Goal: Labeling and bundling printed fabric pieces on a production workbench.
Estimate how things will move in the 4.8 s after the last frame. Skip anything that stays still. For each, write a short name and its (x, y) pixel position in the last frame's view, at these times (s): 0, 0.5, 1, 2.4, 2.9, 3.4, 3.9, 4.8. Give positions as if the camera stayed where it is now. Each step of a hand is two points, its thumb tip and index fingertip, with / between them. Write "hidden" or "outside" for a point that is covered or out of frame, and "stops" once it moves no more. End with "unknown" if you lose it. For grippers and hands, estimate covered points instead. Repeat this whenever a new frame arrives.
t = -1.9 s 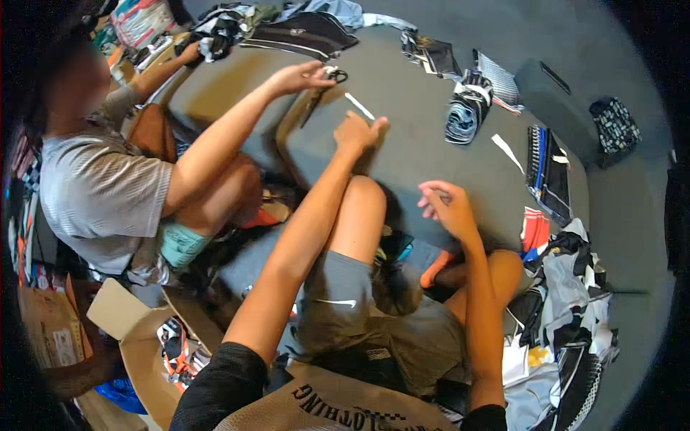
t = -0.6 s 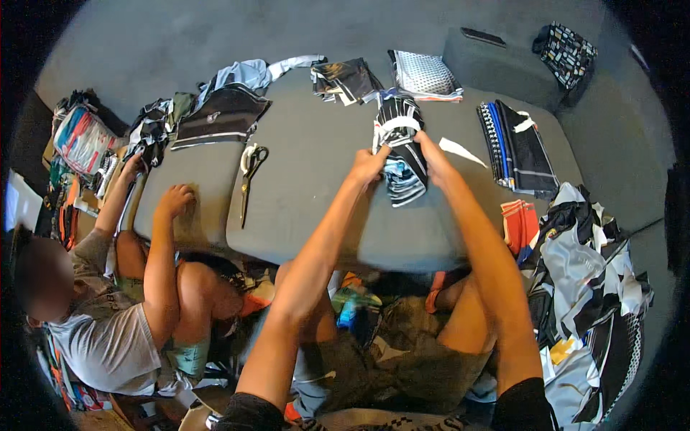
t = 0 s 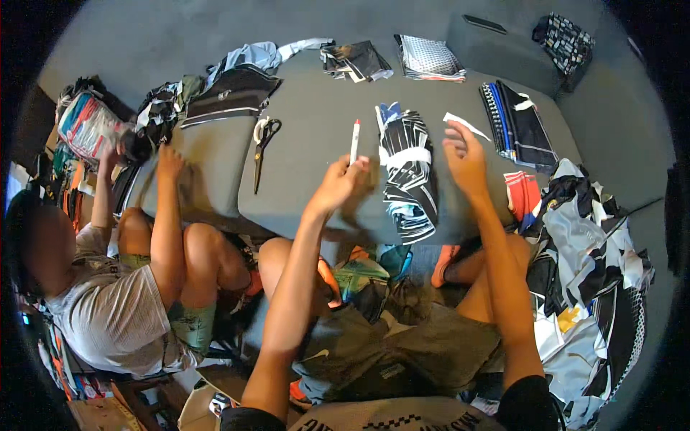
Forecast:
white marker pen with red end: (355, 144) (439, 136) (361, 113) (389, 137) (396, 131) (464, 138) (462, 143) (447, 143)
tied bundle of black-and-white striped fabric: (408, 172) (408, 172) (408, 172) (413, 164) stops
left hand: (366, 162)/(372, 165) (429, 158)/(437, 156) (371, 135)/(379, 128) (388, 161)/(393, 156) (394, 151)/(401, 145) (409, 161)/(414, 156) (417, 156)/(417, 162) (398, 158)/(405, 147)
right hand: (443, 141)/(441, 129) (433, 147)/(417, 141) (457, 146)/(451, 137) (408, 166)/(413, 165) (431, 144)/(437, 130) (490, 129)/(480, 124) (496, 123)/(478, 132) (472, 130)/(463, 150)

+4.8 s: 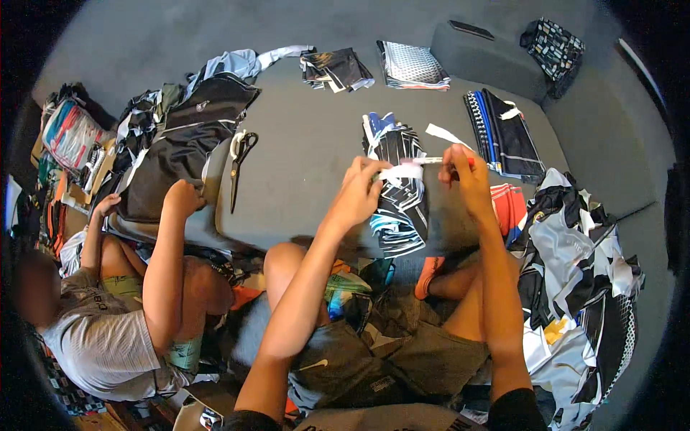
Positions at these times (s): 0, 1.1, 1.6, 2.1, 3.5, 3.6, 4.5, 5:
white marker pen with red end: (429, 161) (393, 138) (332, 131) (374, 141) (434, 169) (435, 168) (352, 128) (425, 164)
left hand: (378, 176)/(385, 164) (392, 166)/(399, 162) (344, 156)/(347, 142) (375, 163)/(382, 150) (406, 179)/(411, 163) (422, 188)/(426, 173) (363, 158)/(368, 155) (409, 187)/(419, 177)
right hand: (456, 147)/(446, 168) (433, 171)/(423, 162) (427, 185)/(417, 173) (420, 179)/(411, 169) (451, 150)/(433, 164) (431, 163)/(420, 173) (456, 154)/(450, 150) (423, 176)/(415, 169)

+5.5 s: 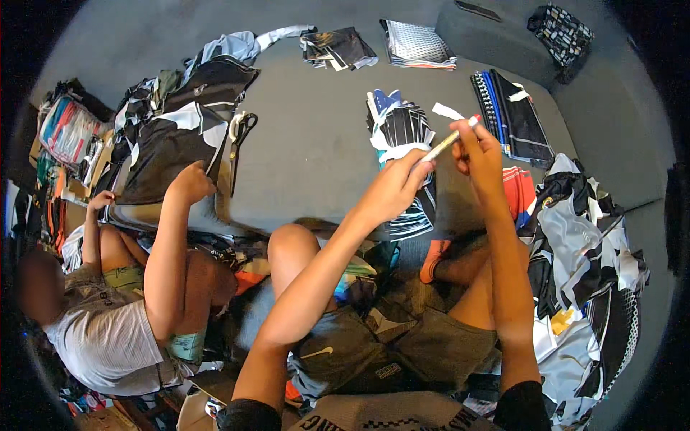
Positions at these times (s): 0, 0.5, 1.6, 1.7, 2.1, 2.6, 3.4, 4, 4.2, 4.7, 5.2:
white marker pen with red end: (445, 143) (458, 131) (423, 130) (428, 130) (430, 128) (399, 151) (416, 157) (430, 173) (432, 172) (363, 134) (366, 135)
left hand: (425, 169)/(430, 166) (444, 157)/(445, 177) (403, 179)/(414, 165) (404, 179)/(415, 166) (400, 181)/(409, 169) (379, 171)/(382, 166) (390, 176)/(394, 173) (405, 183)/(404, 178) (403, 183)/(401, 183) (354, 156)/(361, 158) (350, 154)/(356, 156)
right hand: (462, 127)/(449, 132) (459, 117)/(448, 132) (415, 144)/(410, 117) (421, 144)/(419, 116) (422, 151)/(413, 127) (415, 193)/(405, 159) (417, 170)/(410, 146) (425, 183)/(421, 175) (417, 187)/(410, 179) (503, 139)/(505, 125) (533, 204)/(541, 199)

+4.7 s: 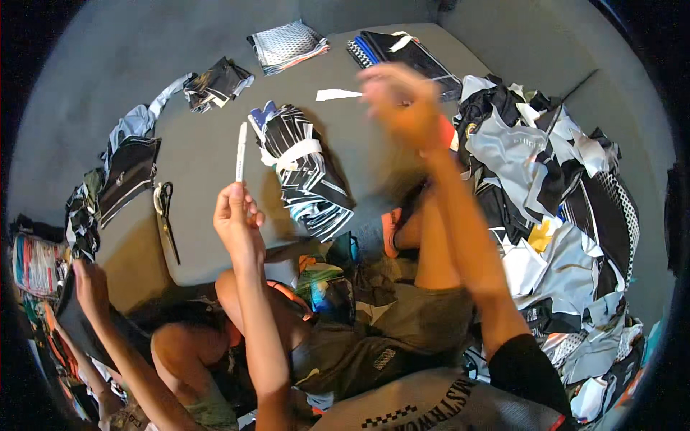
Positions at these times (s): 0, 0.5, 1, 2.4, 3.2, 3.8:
white marker pen with red end: (240, 164) (239, 165) (234, 162) (379, 114) (406, 104) (402, 105)
tied bundle of black-and-white striped fabric: (302, 170) (302, 170) (302, 170) (307, 167) (293, 187) (260, 155)
stack of red, white and blue fabric pieces: (446, 131) (440, 139) (465, 129) stops
left hand: (241, 187)/(249, 185) (233, 189)/(241, 187) (233, 193)/(241, 185) (305, 181)/(286, 159) (264, 182)/(288, 170) (267, 161)/(246, 151)
right hand: (371, 97)/(367, 83) (458, 137)/(464, 129) (366, 175)/(337, 137) (339, 99)/(331, 97) (375, 77)/(358, 88) (377, 79)/(355, 85)

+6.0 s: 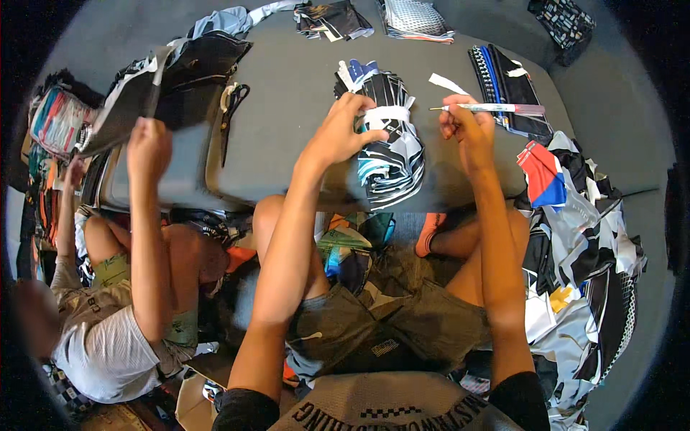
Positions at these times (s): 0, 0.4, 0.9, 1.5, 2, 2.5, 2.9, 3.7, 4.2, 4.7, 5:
white marker pen with red end: (487, 108) (483, 107) (451, 81) (459, 68) (441, 86) (465, 87) (475, 81) (520, 81) (512, 86) (474, 79) (448, 87)
tied bundle of black-and-white striped fabric: (387, 134) (388, 133) (387, 130) (393, 128) (391, 129) (394, 130) (394, 128) (392, 130) (389, 132) (369, 136) (381, 132)
left hand: (376, 122)/(373, 110) (371, 118)/(371, 110) (372, 111)/(374, 105) (381, 106)/(381, 103) (379, 106)/(381, 104) (378, 115)/(388, 114) (383, 113)/(384, 115) (368, 91)/(365, 86) (374, 116)/(369, 111) (341, 131)/(338, 129) (365, 119)/(359, 119)
right hand: (453, 108)/(445, 104) (448, 105)/(439, 101) (416, 87)/(407, 83) (428, 75)/(422, 74) (416, 91)/(412, 93) (444, 85)/(437, 83) (451, 81)/(444, 80) (496, 79)/(487, 75) (482, 74)/(467, 70) (441, 76)/(429, 74) (411, 84)/(401, 78)

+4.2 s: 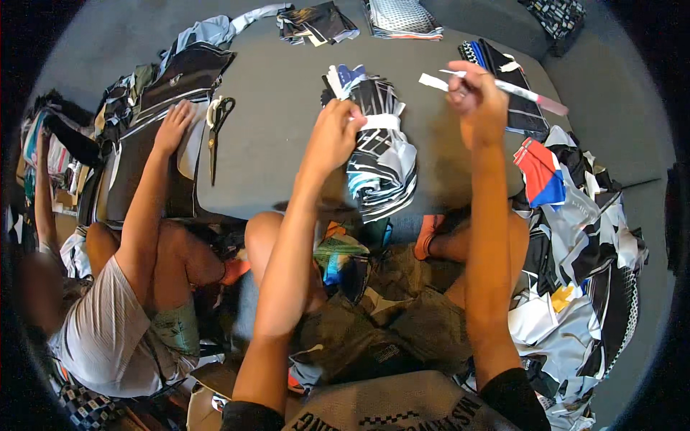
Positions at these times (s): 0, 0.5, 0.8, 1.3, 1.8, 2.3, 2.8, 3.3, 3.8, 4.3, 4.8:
white marker pen with red end: (507, 87) (466, 81) (438, 91) (461, 78) (462, 82) (470, 85) (482, 85) (509, 98) (518, 100) stops
tied bundle of black-and-white striped fabric: (378, 140) (358, 146) (371, 142) stops
left hand: (362, 125)/(357, 119) (329, 142)/(325, 140) (353, 129)/(347, 129) (356, 125)/(347, 127) (347, 119)/(340, 124) (348, 127)/(344, 125) (342, 128)/(342, 123) (331, 110)/(333, 108) (261, 93)/(269, 96) (280, 95)/(291, 95) (302, 99)/(299, 83)
right hand: (473, 75)/(458, 72) (430, 80)/(417, 78) (398, 90)/(388, 85) (426, 88)/(417, 86) (425, 90)/(417, 89) (444, 88)/(434, 87) (436, 106)/(425, 106) (470, 108)/(460, 107) (482, 105)/(472, 104) stops

